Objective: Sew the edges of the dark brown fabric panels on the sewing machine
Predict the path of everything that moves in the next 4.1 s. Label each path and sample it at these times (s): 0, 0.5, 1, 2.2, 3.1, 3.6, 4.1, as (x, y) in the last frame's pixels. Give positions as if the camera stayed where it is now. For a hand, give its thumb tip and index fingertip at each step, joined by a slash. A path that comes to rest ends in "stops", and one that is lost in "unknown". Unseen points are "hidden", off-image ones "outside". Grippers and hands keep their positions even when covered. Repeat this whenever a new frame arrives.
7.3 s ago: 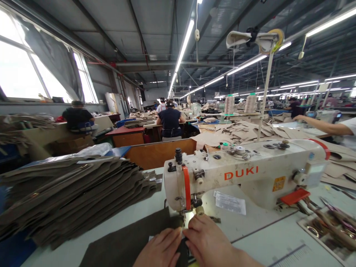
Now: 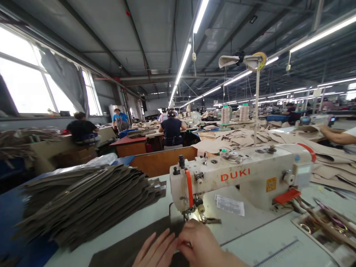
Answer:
dark brown fabric panel: (136, 245) (137, 247) (137, 246) (138, 245) (139, 245) (143, 240) (146, 235)
right hand: (181, 248)/(179, 250) outside outside outside (189, 249)/(188, 245) (192, 244)/(190, 244) (193, 237)/(191, 235)

